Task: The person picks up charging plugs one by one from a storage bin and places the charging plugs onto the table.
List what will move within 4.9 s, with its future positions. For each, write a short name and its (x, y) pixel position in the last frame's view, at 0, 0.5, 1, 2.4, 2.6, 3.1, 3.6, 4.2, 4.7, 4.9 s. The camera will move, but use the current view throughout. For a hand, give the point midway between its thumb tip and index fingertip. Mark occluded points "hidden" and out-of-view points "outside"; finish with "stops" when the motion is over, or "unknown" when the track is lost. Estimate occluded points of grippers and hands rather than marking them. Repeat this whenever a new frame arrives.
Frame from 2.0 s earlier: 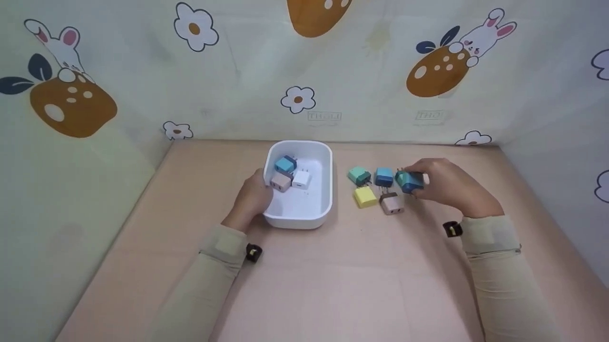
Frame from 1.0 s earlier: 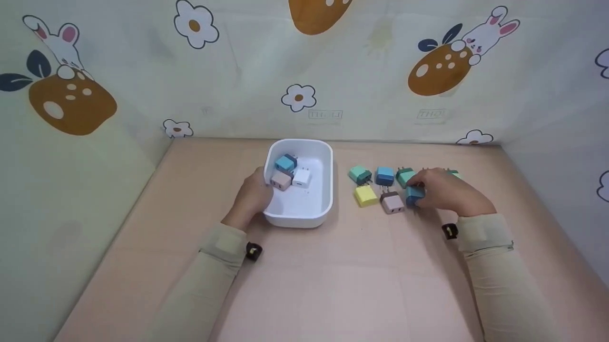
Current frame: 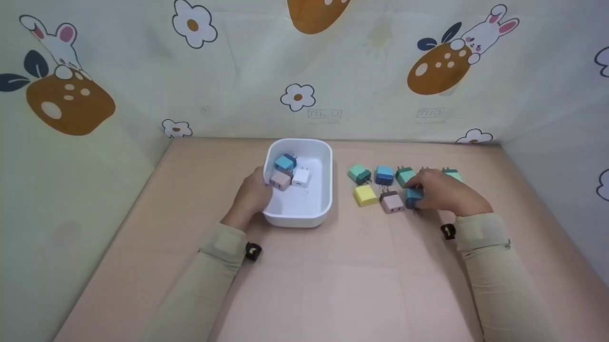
right hand: (406, 200) (406, 200) (406, 199) (390, 188) (374, 182) (334, 168) (298, 178) (291, 184) stops

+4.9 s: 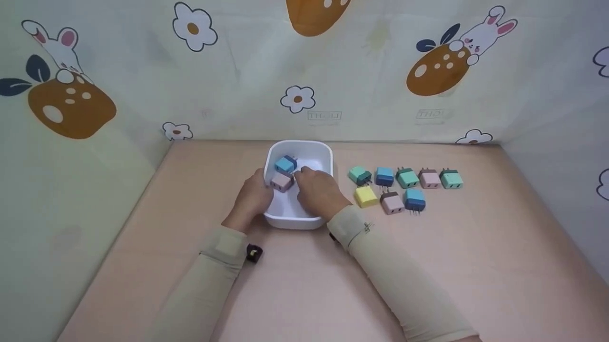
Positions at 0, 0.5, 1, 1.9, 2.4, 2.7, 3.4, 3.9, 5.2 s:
white charging plug: hidden hidden hidden (341, 167) (387, 159) (407, 161) (435, 183) (433, 193) (433, 199)
right hand: (294, 189) (296, 189) (291, 190) (331, 173) (377, 165) (397, 167) (426, 189) (425, 200) (423, 203)

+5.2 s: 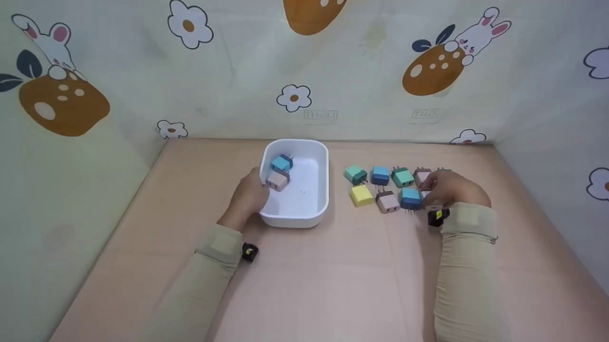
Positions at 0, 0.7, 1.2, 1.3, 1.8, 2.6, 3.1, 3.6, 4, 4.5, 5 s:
right hand: (418, 202) (423, 198) (423, 198) (423, 198) (424, 198) (414, 175) (384, 165) (338, 172) (306, 187) (286, 185) (272, 184)

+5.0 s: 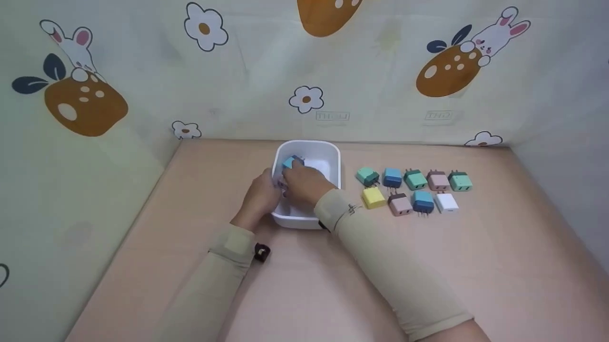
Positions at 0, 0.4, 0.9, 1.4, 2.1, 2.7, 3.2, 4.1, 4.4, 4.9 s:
pink two-tone charging plug: (285, 186) (289, 187) (293, 191) (296, 193) (309, 183) (360, 174) (409, 165) (468, 176) (470, 183) (470, 194)
right hand: (283, 185) (289, 188) (290, 195) (290, 200) (302, 190) (351, 181) (400, 170) (459, 181) (462, 188) (466, 200)

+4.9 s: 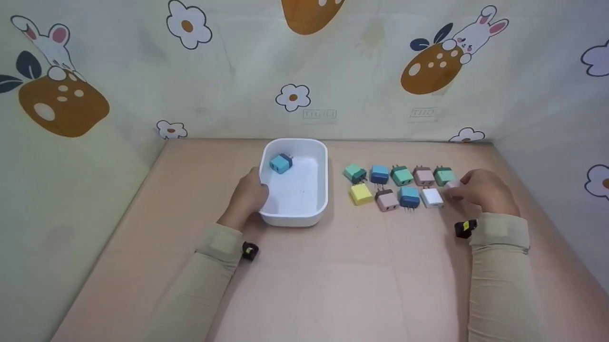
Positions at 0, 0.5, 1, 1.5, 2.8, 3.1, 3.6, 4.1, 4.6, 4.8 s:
right hand: (450, 195) (452, 197) (450, 199) (448, 200) (460, 189) (459, 182) (443, 176) (418, 173) (378, 178) (352, 174)

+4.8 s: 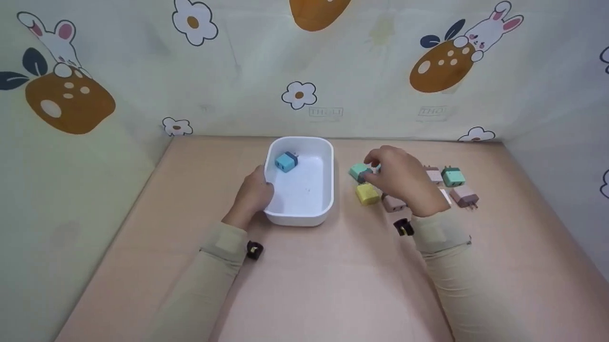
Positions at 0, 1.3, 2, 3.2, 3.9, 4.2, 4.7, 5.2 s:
blue two-tone charging plug: (286, 161) (283, 165) (292, 176) (300, 177) (324, 168) (349, 174) (366, 188) (363, 196)
right hand: (358, 173) (285, 173) (287, 177) (293, 181) (317, 171) (344, 178) (359, 190) (358, 201)

